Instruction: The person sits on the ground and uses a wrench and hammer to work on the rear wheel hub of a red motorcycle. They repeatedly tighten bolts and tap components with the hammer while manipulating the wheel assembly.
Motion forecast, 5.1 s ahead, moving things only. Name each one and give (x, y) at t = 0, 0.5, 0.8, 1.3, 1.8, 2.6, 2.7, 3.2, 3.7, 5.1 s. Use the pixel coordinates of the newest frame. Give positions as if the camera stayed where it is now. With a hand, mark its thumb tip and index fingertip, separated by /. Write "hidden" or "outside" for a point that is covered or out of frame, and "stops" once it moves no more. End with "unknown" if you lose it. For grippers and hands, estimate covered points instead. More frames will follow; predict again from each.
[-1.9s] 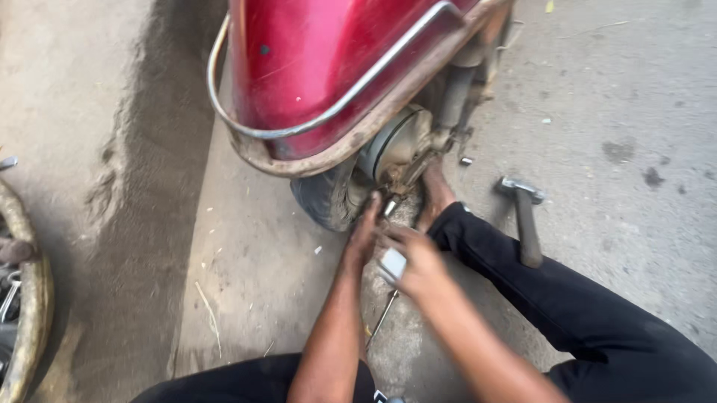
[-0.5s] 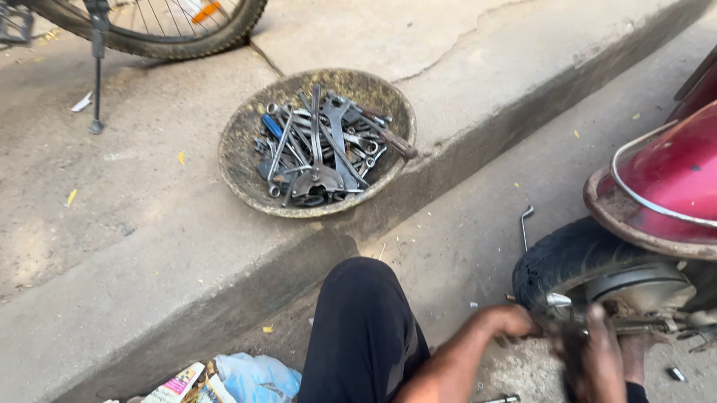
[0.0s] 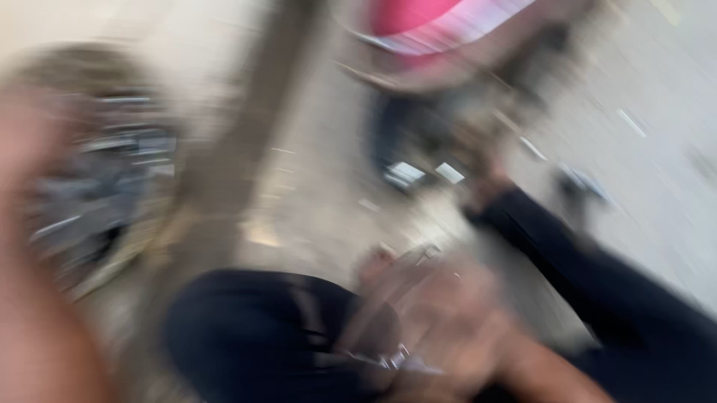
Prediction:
silver offset ring wrench: (426, 178) (426, 178) (426, 178) (426, 178) (427, 175) (485, 211) (486, 214) (493, 214) (475, 199) (467, 239)
metal pliers: hidden hidden hidden (360, 242) (522, 246) (544, 168) (545, 167) (545, 158) (535, 160) (537, 156)
left hand: (428, 234)/(410, 227) (413, 248)/(399, 244) (402, 248)/(391, 248) (432, 288)/(445, 269) (417, 181)/(425, 162) (500, 233)/(481, 225) (495, 220)/(474, 214) (499, 205)/(496, 201) (476, 167)/(479, 173) (467, 171)/(466, 172)
right hand: (485, 245)/(483, 229) (458, 304)/(448, 271) (460, 283)/(458, 260) (500, 215)/(425, 231) (514, 238)/(505, 230) (547, 189)/(544, 176) (547, 187)/(545, 174) (536, 173)/(549, 169) (527, 172)/(535, 172) (531, 171)/(539, 171)

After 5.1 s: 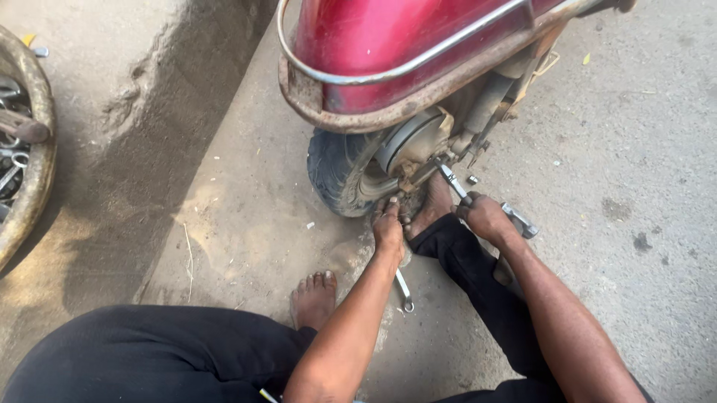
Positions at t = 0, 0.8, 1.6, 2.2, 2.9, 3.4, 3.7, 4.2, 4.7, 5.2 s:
silver offset ring wrench: (397, 260) (382, 261) (384, 245) (394, 243) (405, 248) (358, 201) (382, 176) (333, 232) (367, 242) (409, 252)
metal pliers: (463, 194) (456, 190) (454, 195) (454, 195) (452, 192) (449, 196) stops
left hand: (397, 202)/(396, 202) (386, 225)/(377, 232) (385, 229)/(380, 212) (394, 224)/(376, 208) (396, 226)/(381, 216) (365, 204)/(373, 204) (377, 199)/(368, 205) (350, 224)/(356, 231) (384, 233)/(374, 229) (402, 248)/(403, 233)
right hand: (456, 209)/(463, 208) (451, 206)/(457, 203) (448, 211)/(455, 207) (446, 210)/(453, 206) stops

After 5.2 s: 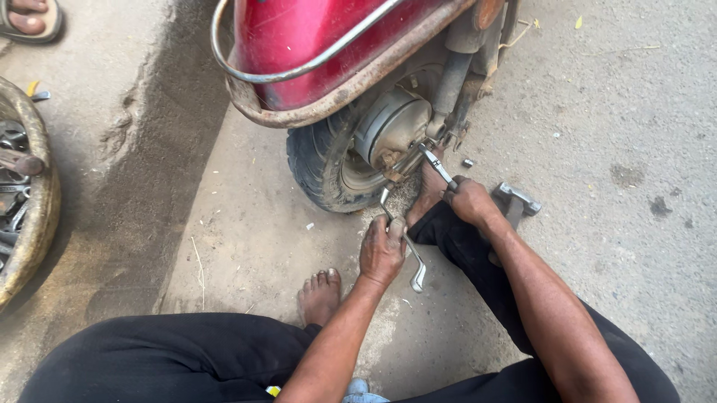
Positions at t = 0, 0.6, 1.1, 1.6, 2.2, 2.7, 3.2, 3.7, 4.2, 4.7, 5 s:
silver offset ring wrench: (403, 238) (353, 193) (370, 238) (382, 247) (385, 252) (402, 245) (357, 223) (363, 238) (387, 256) (408, 245) (408, 244)
left hand: (402, 235)/(399, 221) (370, 210)/(366, 223) (379, 228)/(374, 221) (384, 239)/(388, 230) (386, 247)/(391, 236) (405, 236)/(387, 225) (371, 212)/(373, 213) (374, 232)/(369, 228) (385, 250)/(390, 240) (404, 250)/(410, 242) (406, 247)/(409, 237)

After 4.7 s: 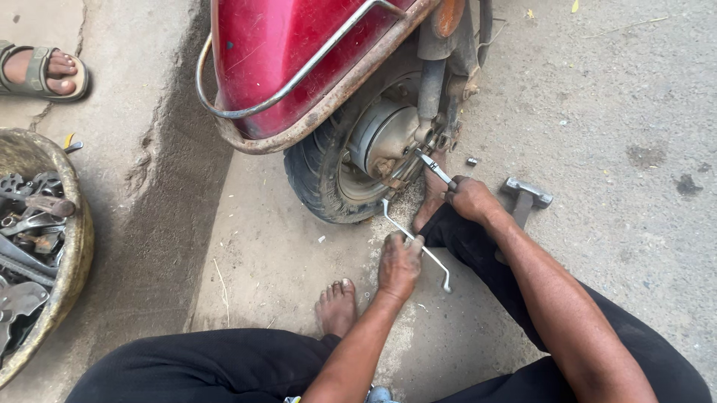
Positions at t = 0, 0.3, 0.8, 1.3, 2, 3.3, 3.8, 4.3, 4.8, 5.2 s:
silver offset ring wrench: (417, 244) (416, 243) (413, 241) (415, 228) (415, 230) (388, 223) (366, 238) (394, 245) (406, 236) (408, 236)
left hand: (413, 249)/(418, 240) (415, 246)/(416, 236) (423, 241)/(412, 235) (408, 224)/(398, 219) (385, 197)/(384, 199) (379, 198)/(385, 197) (367, 212)/(365, 216) (382, 222)/(382, 214) (386, 215)/(387, 208) (388, 217)/(388, 208)

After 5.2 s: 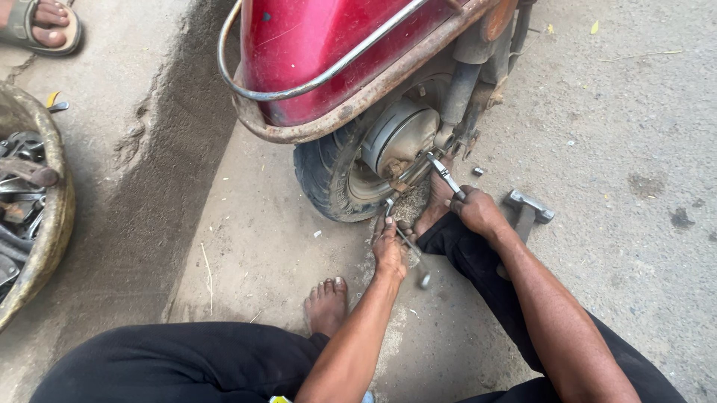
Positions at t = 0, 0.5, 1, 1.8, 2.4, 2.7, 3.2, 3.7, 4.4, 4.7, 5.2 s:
silver offset ring wrench: (408, 242) (404, 242) (409, 248) (395, 252) (407, 244) (410, 244) (412, 247) (354, 197) (350, 213) (350, 216) (459, 256)
metal pliers: (456, 189) (454, 189) (453, 189) (457, 195) (458, 190) (456, 189) (454, 189) hidden hidden hidden (507, 187)
left hand: (389, 220)/(390, 211) (389, 219)/(389, 208) (388, 219)/(395, 215) (379, 228)/(387, 231) (384, 218)/(392, 222) (386, 218)/(395, 222) (386, 219)/(395, 224) (353, 192)/(365, 185) (367, 200)/(375, 218) (363, 206)/(371, 212) (454, 274)/(440, 275)
right hand: (448, 202)/(455, 195) (447, 201)/(454, 194) (446, 202)/(454, 196) (446, 202)/(455, 196) (446, 201)/(454, 196) (446, 201)/(454, 195) (446, 202)/(453, 197) (444, 199)/(452, 197) (446, 204)/(453, 199) (448, 211)/(452, 198) (499, 212)/(495, 185)

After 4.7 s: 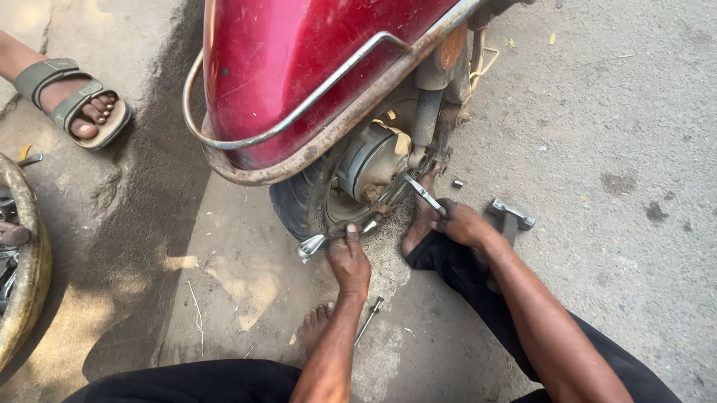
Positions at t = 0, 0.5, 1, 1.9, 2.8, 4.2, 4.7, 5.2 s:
silver offset ring wrench: (338, 235) (448, 266) (398, 344) stops
metal pliers: hidden (478, 196) (553, 221) (407, 267) (406, 305) (399, 309) stops
scooter wheel with black tyre and metal hub: (342, 179) (342, 179) (342, 179) (337, 190) (340, 190) (351, 179) stops
left hand: (348, 226)/(357, 230) (444, 285)/(431, 286) (381, 220)/(351, 202) (330, 184)/(289, 137) (338, 197)/(294, 165) (379, 188)/(384, 142) (381, 183)/(384, 148) (391, 184)/(383, 151)
right hand: (434, 221)/(437, 207) (481, 219)/(476, 192) (519, 212)/(527, 184) (413, 278)/(409, 247) (412, 264)/(413, 255) (453, 187)/(426, 177) (419, 195)/(394, 195) (416, 204)/(396, 200)

